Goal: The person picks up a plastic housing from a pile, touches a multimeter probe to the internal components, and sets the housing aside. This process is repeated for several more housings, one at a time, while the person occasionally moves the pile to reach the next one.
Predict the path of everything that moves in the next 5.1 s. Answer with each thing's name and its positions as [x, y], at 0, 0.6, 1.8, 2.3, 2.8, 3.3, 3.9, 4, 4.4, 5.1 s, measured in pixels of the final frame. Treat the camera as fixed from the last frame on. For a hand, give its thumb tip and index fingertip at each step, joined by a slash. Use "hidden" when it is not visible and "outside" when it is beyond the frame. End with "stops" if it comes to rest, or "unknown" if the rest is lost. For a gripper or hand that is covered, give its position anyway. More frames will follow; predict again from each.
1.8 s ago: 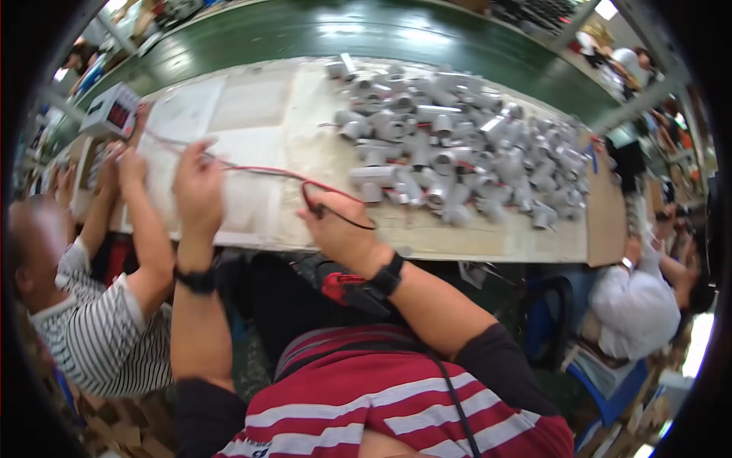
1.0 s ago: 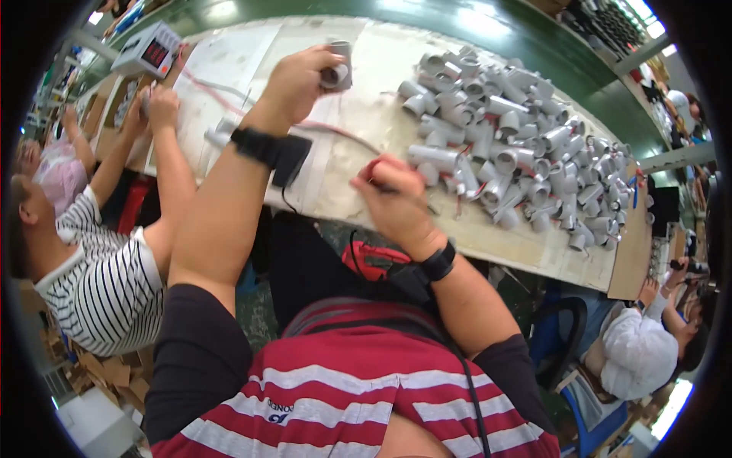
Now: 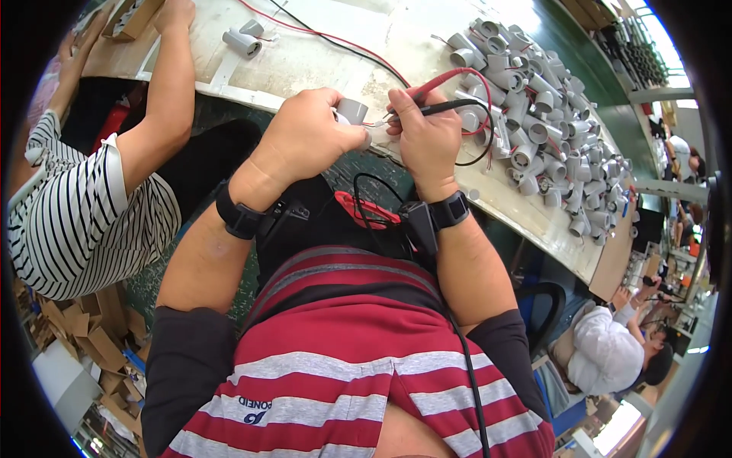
red and black test probes: [423, 101] [411, 105] [360, 103] [355, 83] [380, 105] [420, 140] [426, 151] [429, 145] [430, 106] [370, 102]
grey plastic housing: [350, 116] [351, 119] [308, 111] [301, 105] [323, 105] [237, 36] [221, 39] stops
grey plastic housing: [468, 112] [468, 112] [468, 112] [468, 112] [468, 112] [468, 112] [456, 101] [441, 75] [328, 132] [311, 160]
left hand: [360, 129]/[346, 116] [360, 134]/[346, 124] [310, 117]/[305, 93] [314, 107]/[309, 94] [345, 121]/[321, 93] [247, 43]/[229, 38] [441, 120]/[449, 92] [437, 98]/[439, 72] [315, 114]/[343, 120] [296, 141]/[335, 147]
right hand: [395, 90]/[397, 98] [382, 99]/[388, 105] [348, 115]/[354, 88] [326, 95]/[338, 74] [352, 107]/[357, 108] [379, 138]/[382, 141] [389, 174]/[392, 169] [396, 159]/[398, 158] [404, 94]/[400, 97] [338, 106]/[345, 111]

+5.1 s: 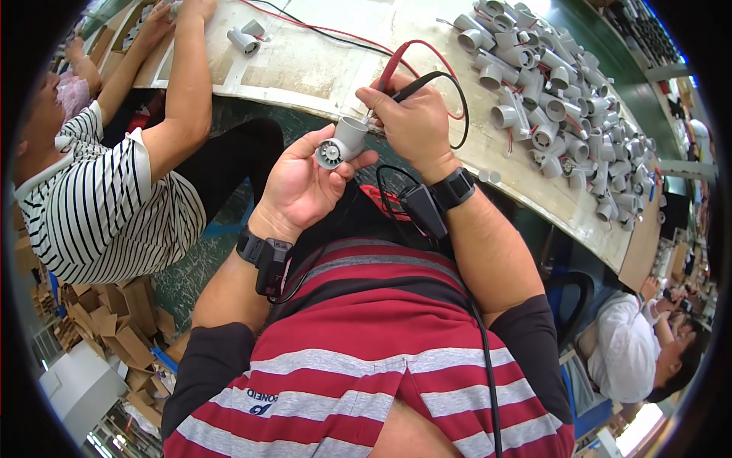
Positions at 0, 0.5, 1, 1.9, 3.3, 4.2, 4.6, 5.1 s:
red and black test probes: [393, 87] [390, 85] [394, 83] [383, 93] [382, 90] [442, 98] [427, 99] [436, 101]
grey plastic housing: [341, 143] [342, 145] [350, 148] [338, 149] [335, 147] [282, 39] stops
grey plastic housing: [474, 33] [474, 33] [474, 33] [474, 33] [474, 33] [474, 33] [474, 33] [458, 41]
left hand: [325, 126]/[363, 131] [326, 126]/[364, 131] [334, 128]/[369, 135] [322, 131]/[358, 129] [322, 131]/[345, 132] [551, 305]/[617, 315] [483, 10]/[495, 8] [433, 47]/[430, 30]
right hand: [363, 92]/[370, 96] [359, 92]/[367, 96] [361, 91]/[371, 98] [350, 98]/[358, 101] [352, 97]/[361, 98] [412, 97]/[422, 89] [409, 99]/[415, 88] [412, 98]/[421, 91]

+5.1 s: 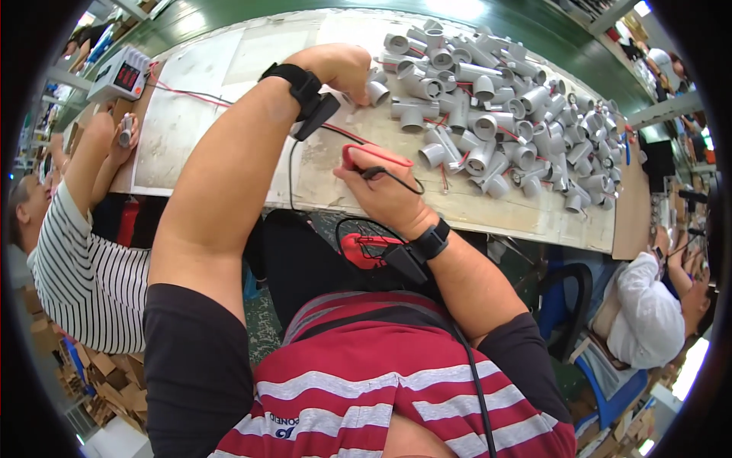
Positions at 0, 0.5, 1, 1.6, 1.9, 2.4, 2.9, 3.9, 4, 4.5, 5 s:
red and black test probes: [359, 167] [375, 139] [353, 150] [337, 159] [339, 156] [347, 154] [340, 155] [406, 163] [405, 161] [393, 150] [355, 152]
grey plastic housing: [375, 89] [284, 144] [288, 177] [291, 182] [290, 180] [300, 176] [294, 170] [160, 106] stops
grey plastic housing: hidden hidden hidden hidden [419, 85] [419, 85] [419, 85] [410, 81] [401, 74] [302, 179] [310, 192]
left hand: [354, 103]/[349, 86] [308, 161]/[295, 149] [310, 182]/[290, 181] [308, 189]/[288, 179] [309, 186]/[289, 176] [315, 184]/[295, 176] [309, 182]/[281, 166] [399, 91]/[403, 66] [392, 93]/[393, 68] [305, 176]/[302, 159] [312, 187]/[305, 182]
right hand: [336, 173]/[342, 164] [345, 139]/[347, 143] [324, 157]/[331, 157] [312, 166]/[322, 168] [316, 165]/[326, 167] [319, 162]/[329, 163] [315, 162]/[326, 162] [379, 153]/[375, 157] [378, 153]/[375, 156] [367, 140]/[364, 143] [325, 157]/[331, 158]

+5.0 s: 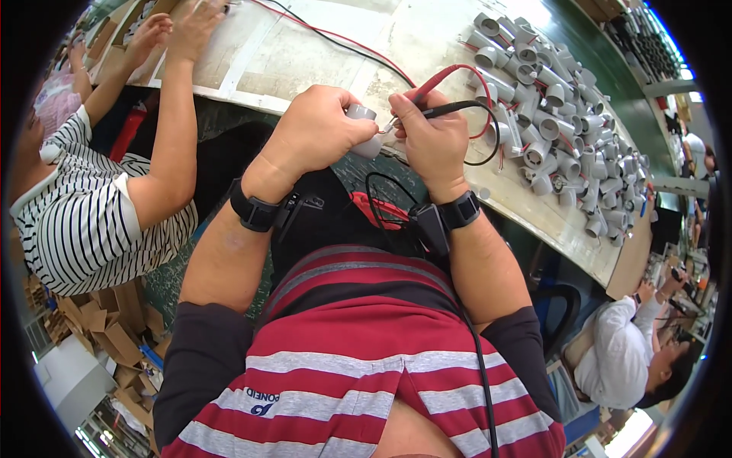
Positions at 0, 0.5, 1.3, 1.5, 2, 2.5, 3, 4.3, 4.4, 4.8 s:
red and black test probes: [424, 104] [417, 108] [408, 109] [410, 109] [410, 110] [416, 112] [410, 111] [422, 118] stops
grey plastic housing: [365, 129] [360, 133] [355, 137] [359, 137] [334, 129] [330, 120] [346, 125] [258, 5] stops
left hand: [369, 125]/[358, 118] [372, 130]/[359, 119] [369, 148]/[353, 118] [367, 155]/[347, 116] [360, 145]/[334, 111] [376, 155]/[342, 101] [374, 154]/[341, 103] [310, 15]/outside [418, 21]/[423, 2] [479, 63]/[469, 48]
right hand: [393, 99]/[396, 102] [386, 107]/[392, 109] [382, 109]/[392, 112] [382, 111]/[390, 114] [385, 109]/[394, 113] [387, 109]/[394, 114] [382, 107]/[391, 113] [393, 112]/[397, 113] stops

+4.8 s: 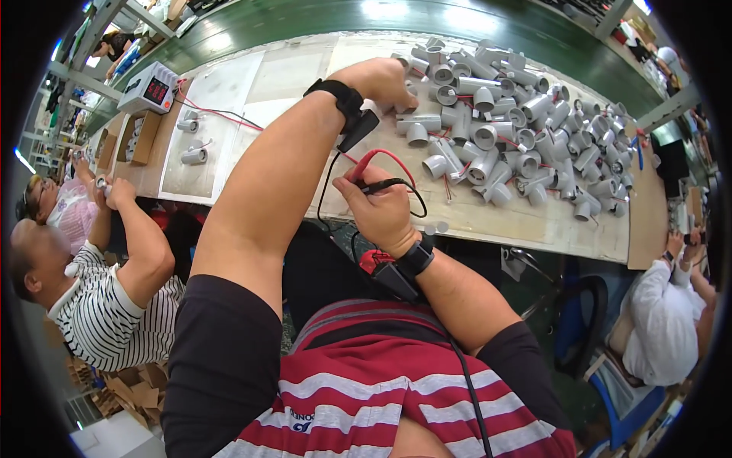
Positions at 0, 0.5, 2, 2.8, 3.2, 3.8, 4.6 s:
red and black test probes: [364, 181] [381, 164] [359, 180] [344, 183] [344, 181] [349, 181] [355, 192]
grey plastic housing: [407, 96] [307, 170] [311, 195] [305, 199] [306, 199] [306, 199] [229, 153]
left hand: [408, 104]/[396, 92] [308, 157]/[303, 151] [319, 193]/[302, 185] [299, 195]/[292, 188] unknown
right hand: [338, 183]/[343, 183] [350, 163]/[354, 166] [335, 180]/[345, 181] [325, 186]/[336, 186] [326, 186]/[336, 184] [326, 183]/[337, 184] [337, 201]/[342, 190]

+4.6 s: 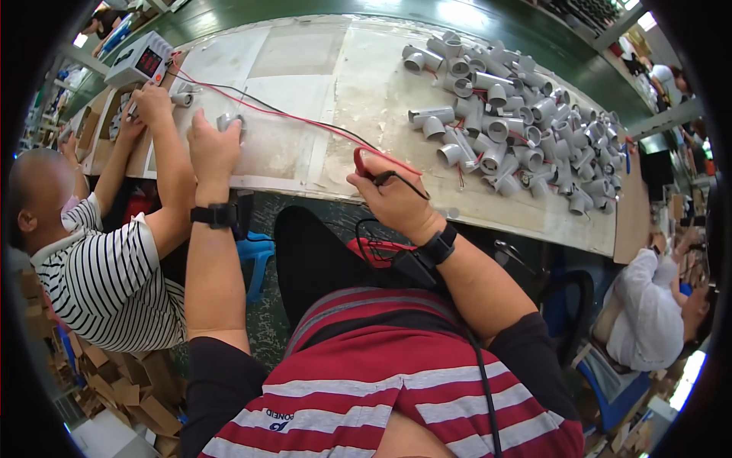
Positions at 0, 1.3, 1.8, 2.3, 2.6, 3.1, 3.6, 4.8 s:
red and black test probes: [369, 172] [372, 155] [367, 157] [367, 157] [361, 160] [372, 161] [360, 159] [374, 161]
grey plastic housing: [432, 119] [322, 203] [325, 203] [327, 203] [324, 204] [332, 203] [326, 206] [278, 138]
left hand: [235, 116]/[212, 107] [298, 188]/[320, 191] [300, 190]/[322, 191] [302, 189]/[324, 190] [300, 189]/[324, 191] [309, 189]/[330, 194] [306, 192]/[325, 196] [283, 146]/[263, 126]
right hand: [350, 179]/[356, 169] [346, 160]/[351, 162] [340, 162]/[347, 162] [339, 161]/[346, 162] [335, 165]/[343, 163] [347, 162]/[355, 164] [337, 162]/[344, 162] [347, 166]/[355, 163]

